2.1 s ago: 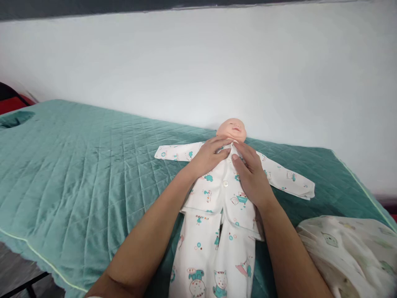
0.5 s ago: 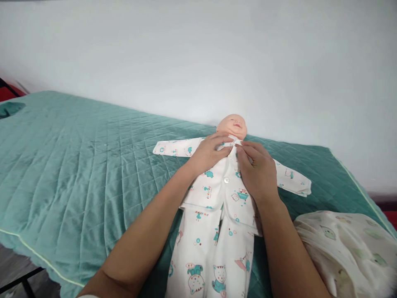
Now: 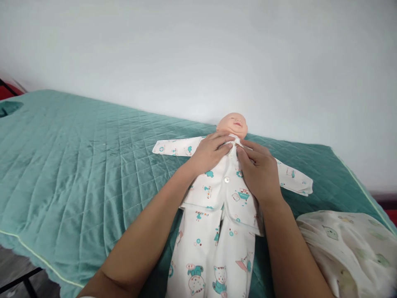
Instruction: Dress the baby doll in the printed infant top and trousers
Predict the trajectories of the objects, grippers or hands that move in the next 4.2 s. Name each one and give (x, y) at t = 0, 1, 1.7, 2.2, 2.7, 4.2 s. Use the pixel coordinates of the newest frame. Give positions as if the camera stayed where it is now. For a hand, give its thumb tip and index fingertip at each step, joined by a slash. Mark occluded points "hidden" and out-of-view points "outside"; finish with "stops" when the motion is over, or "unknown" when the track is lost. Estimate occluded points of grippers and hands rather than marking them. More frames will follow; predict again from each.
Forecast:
right hand: (240, 148)/(231, 151) (239, 150)/(239, 138) (240, 149)/(238, 140) (239, 148)/(235, 137) (240, 148)/(235, 138) (244, 149)/(244, 139)

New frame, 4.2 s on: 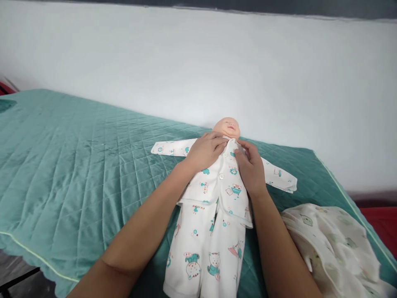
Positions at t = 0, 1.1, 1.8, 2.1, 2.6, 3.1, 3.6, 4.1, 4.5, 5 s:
left hand: (226, 143)/(231, 145) (225, 155)/(228, 155) (227, 158)/(232, 159) (234, 157)/(231, 166) (221, 174)/(225, 177) (221, 176)/(225, 176) stops
right hand: (237, 150)/(237, 141) (228, 171)/(224, 160) (229, 172)/(235, 161) (236, 169)/(241, 157) (239, 168)/(242, 164) (225, 176)/(235, 163) (225, 176)/(233, 163) (225, 176)/(232, 163) (222, 177)/(230, 162) (233, 173)/(235, 164)

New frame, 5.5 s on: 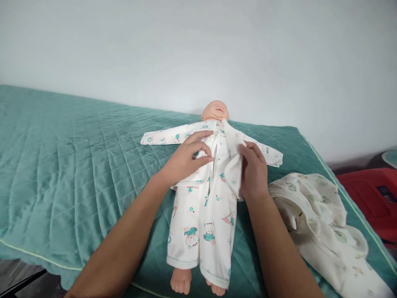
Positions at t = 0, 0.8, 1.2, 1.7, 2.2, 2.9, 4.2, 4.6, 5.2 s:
baby doll: (210, 161) (210, 161) (210, 161) (210, 161) (213, 161) (213, 161) (196, 153) (190, 156) (197, 157)
white infant top with teal print: (217, 156) (174, 153) (177, 166) (175, 159) (178, 158) (178, 160) (240, 161) (237, 160) (249, 164)
white infant trousers with teal print: (202, 225) (202, 225) (202, 225) (202, 225) (202, 225) (202, 225) (202, 225) (202, 225) (193, 201)
left hand: (213, 158)/(210, 159) (162, 123)/(161, 122) (185, 130)/(190, 124) (174, 129)/(177, 125) (170, 128)/(178, 122) (178, 133)/(181, 126) (223, 134)/(229, 130) (223, 135)/(229, 129) (200, 128)/(193, 124)
right hand: (239, 144)/(241, 151) (253, 147)/(257, 138) (238, 133)/(230, 127) (220, 120)/(216, 110) (188, 134)/(185, 130) (190, 124)/(187, 117) (258, 140)/(256, 138) (264, 137)/(265, 130) (203, 142)/(210, 128)

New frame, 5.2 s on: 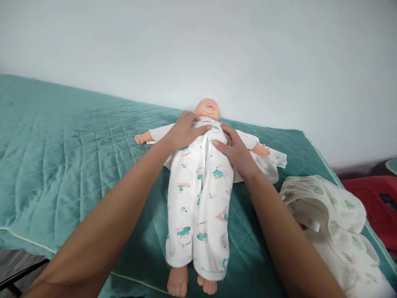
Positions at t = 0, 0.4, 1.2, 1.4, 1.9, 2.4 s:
baby doll: (203, 156) (202, 152) (202, 152) (203, 147) (203, 145) (203, 151)
white infant trousers with teal print: (200, 199) (196, 210) (199, 209) (200, 194) (200, 193) (199, 200)
left hand: (209, 126)/(201, 122) (210, 134)/(200, 144) (176, 172)/(177, 162) (181, 158)/(180, 150) (174, 168)/(175, 168) (177, 184)/(179, 178)
right hand: (212, 141)/(218, 127) (206, 149)/(212, 142) (219, 184)/(223, 168) (218, 171)/(223, 163) (222, 164)/(224, 167) (212, 193)/(223, 180)

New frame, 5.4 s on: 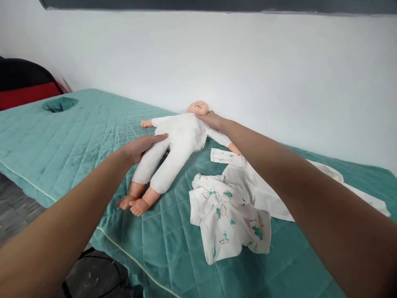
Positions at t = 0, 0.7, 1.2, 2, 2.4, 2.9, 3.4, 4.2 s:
white infant trousers with teal print: (228, 215) (218, 232) (295, 234) (211, 209) (256, 217) outside hidden outside
left hand: (170, 142)/(171, 143) (212, 200)/(213, 207) (276, 170)/(274, 159) (210, 190)/(202, 183) (209, 180)/(214, 165) (308, 179)/(322, 135) unknown
right hand: (195, 113)/(203, 112) (243, 252)/(250, 239) outside (219, 213)/(221, 205) (274, 223)/(271, 217) outside unknown

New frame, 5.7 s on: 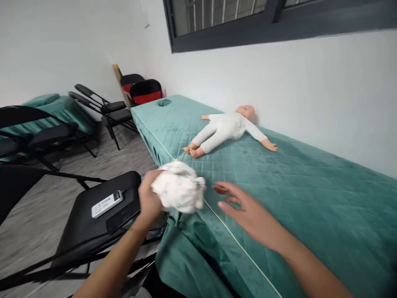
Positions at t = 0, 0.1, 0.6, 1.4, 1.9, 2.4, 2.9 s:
white infant top with teal print: (180, 187) (130, 181) (118, 211) (110, 215) (144, 200) hidden hidden
white infant trousers with teal print: (177, 189) (126, 180) (122, 208) (113, 213) (145, 198) hidden hidden
cream garment with green print: outside outside outside outside outside outside (334, 209)
left hand: (164, 181)/(164, 174) (129, 187)/(126, 177) (139, 209)/(140, 202) (134, 213)/(136, 205) (193, 198)/(192, 188) (362, 244)/(360, 218) (300, 177)/(293, 171)

